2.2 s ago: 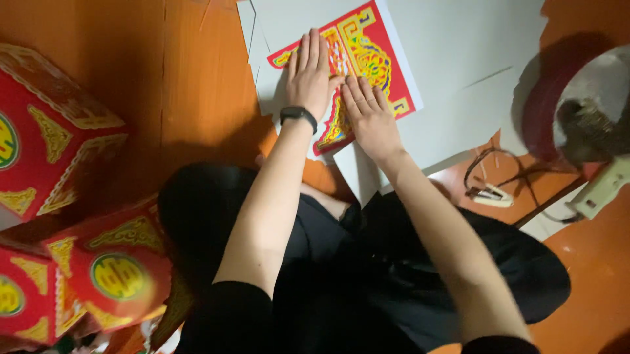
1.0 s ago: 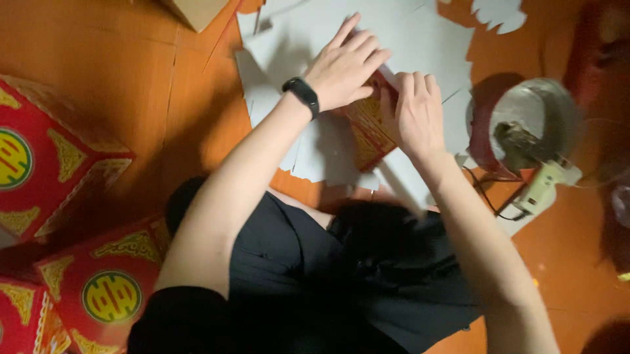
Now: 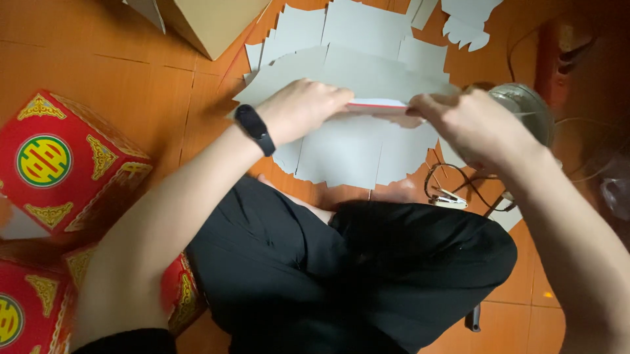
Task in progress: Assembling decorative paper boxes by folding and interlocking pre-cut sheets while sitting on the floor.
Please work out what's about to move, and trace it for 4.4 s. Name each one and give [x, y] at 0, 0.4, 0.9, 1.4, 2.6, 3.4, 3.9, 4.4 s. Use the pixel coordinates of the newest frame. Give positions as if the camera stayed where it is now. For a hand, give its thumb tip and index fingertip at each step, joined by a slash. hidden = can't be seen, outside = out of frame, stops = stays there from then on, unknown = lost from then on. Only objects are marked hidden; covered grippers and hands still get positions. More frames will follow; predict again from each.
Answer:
red and gold printed paper box sheet: [364, 88] [399, 66] [382, 105] [389, 113] [388, 108] [381, 99] [349, 109] [349, 103]
left hand: [343, 107]/[340, 107] [323, 126]/[334, 86] [314, 150]/[326, 132] [321, 116]/[309, 107] [323, 111]/[319, 113] [327, 84]/[332, 94] [331, 137]/[325, 150] [311, 135]/[300, 146]
right hand: [420, 121]/[420, 110] [464, 102]/[458, 96] [368, 165]/[364, 155] [355, 154]/[352, 143] [315, 158]/[326, 121] [387, 141]/[394, 125] [325, 170]/[335, 139] [361, 171]/[353, 154]

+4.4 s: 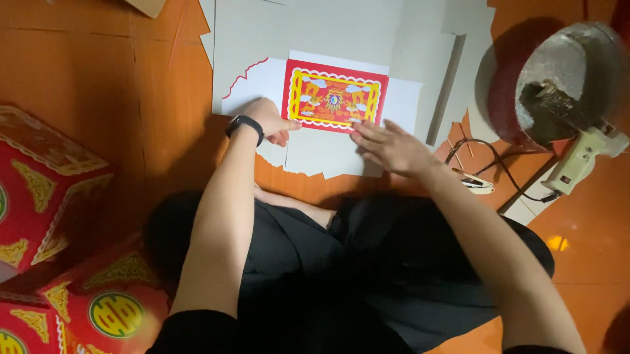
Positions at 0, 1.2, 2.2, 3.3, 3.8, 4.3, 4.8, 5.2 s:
red and gold printed paper box sheet: [345, 74] [332, 39] [346, 69] [348, 72] [344, 74] [344, 73] [340, 76] [338, 75]
left hand: [296, 126]/[284, 140] [214, 46]/[230, 74] [324, 140]/[310, 111] [331, 145]/[318, 114] [319, 134]/[321, 125] [345, 152]/[347, 148] [317, 150]/[294, 119] [234, 80]/[236, 93]
right hand: [363, 160]/[352, 138] [359, 104]/[364, 105] [331, 178]/[335, 155] [342, 141]/[378, 115] [353, 168]/[354, 154] [356, 163]/[361, 158] [368, 149]/[380, 126] [352, 167]/[352, 141]

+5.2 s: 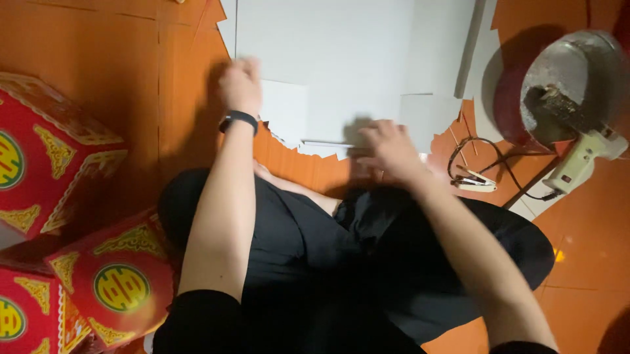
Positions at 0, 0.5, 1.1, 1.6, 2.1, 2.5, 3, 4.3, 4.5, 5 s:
red and gold printed paper box sheet: [354, 69] [367, 76] [403, 76] [395, 82] [347, 62] [349, 71] [348, 75] [361, 52] [368, 66] [398, 97]
left hand: [254, 68]/[254, 81] [271, 61]/[256, 61] [327, 61]/[325, 58] [369, 86]/[364, 60] [330, 67]/[327, 69] [344, 99]/[333, 107] [306, 85]/[308, 91] [315, 91]/[326, 80] [222, 85]/[228, 19] [304, 77]/[291, 50]
right hand: [362, 160]/[363, 135] [390, 176]/[394, 167] [359, 124]/[354, 94] [409, 132]/[406, 114] [387, 112]/[392, 83] [343, 136]/[340, 110] [368, 139]/[362, 117] [407, 115]/[391, 100] [439, 136]/[443, 118] [421, 183]/[426, 165]

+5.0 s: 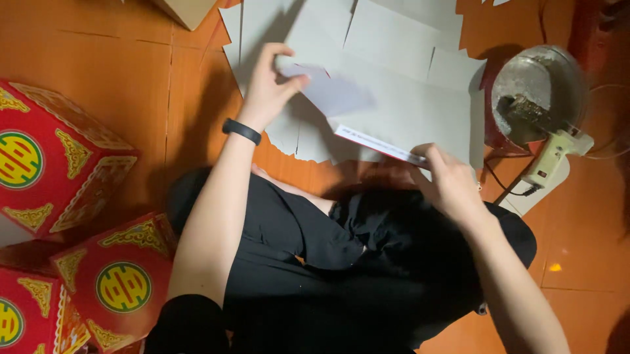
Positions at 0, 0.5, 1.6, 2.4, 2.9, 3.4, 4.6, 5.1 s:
red and gold printed paper box sheet: [384, 93] [392, 92] [401, 97] [393, 96] [375, 73] [337, 93] [353, 102] [329, 86]
small cream stapler: [460, 181] [460, 181] [460, 181] [419, 115] [373, 85] [355, 77] [345, 97] [318, 91]
left hand: [303, 81]/[292, 58] [328, 95]/[344, 79] [330, 113]/[335, 110] [331, 122]/[329, 115] [327, 89]/[338, 73] [300, 78]/[308, 74] [322, 90]/[324, 92] [304, 82]/[308, 69]
right hand: [410, 171]/[414, 153] [401, 138]/[393, 119] [474, 166]/[476, 152] [404, 128]/[408, 114] [349, 103]/[364, 106] [336, 96]/[341, 93] [347, 85]/[345, 110] [324, 88]/[322, 105]

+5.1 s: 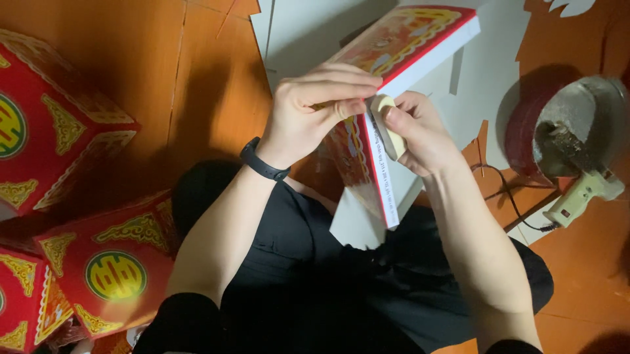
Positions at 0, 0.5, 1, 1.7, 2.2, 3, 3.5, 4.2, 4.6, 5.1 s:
red and gold printed paper box sheet: [394, 113] [398, 106] [322, 110] [321, 117] [368, 116] [399, 161] [393, 147] [403, 129] [413, 142] [425, 139]
small cream stapler: [387, 126] [372, 145] [304, 202] [452, 191] stops
left hand: [369, 107]/[377, 92] [357, 117]/[372, 105] outside [331, 6]/outside [369, 54]/outside [385, 105]/[432, 60] [305, 128]/[343, 124] [279, 190]/[316, 96] [399, 36]/[376, 48] [413, 67]/[394, 61]
right hand: [387, 114]/[373, 125] [367, 143]/[357, 118] [305, 211]/[295, 183] [354, 71]/[337, 65] [395, 66]/[346, 60] [396, 164]/[375, 127] [471, 85]/[507, 57] [506, 77]/[499, 84] [489, 128]/[505, 69] [527, 149]/[521, 136]

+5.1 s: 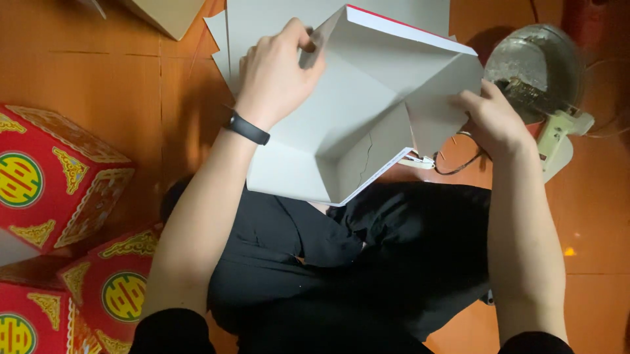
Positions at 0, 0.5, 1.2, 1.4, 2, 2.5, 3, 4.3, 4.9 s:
red and gold printed paper box sheet: [359, 113] [352, 115] [330, 127] [329, 128] [323, 138] [316, 140] [324, 140] [382, 127] [375, 119]
left hand: [319, 52]/[304, 53] [315, 60]/[319, 9] [312, 74]/[318, 50] [312, 70]/[318, 39] [295, 90]/[308, 66] [287, 87]/[300, 69] [324, 89]/[339, 81] [339, 149]/[316, 96] [338, 140]/[307, 89]
right hand: [456, 100]/[450, 92] [432, 113]/[425, 81] [395, 134]/[410, 95] [388, 127]/[419, 92] [385, 134]/[391, 107] [384, 141]/[386, 120] [402, 141]/[399, 124] [362, 125]/[343, 121] [344, 135]/[332, 122]

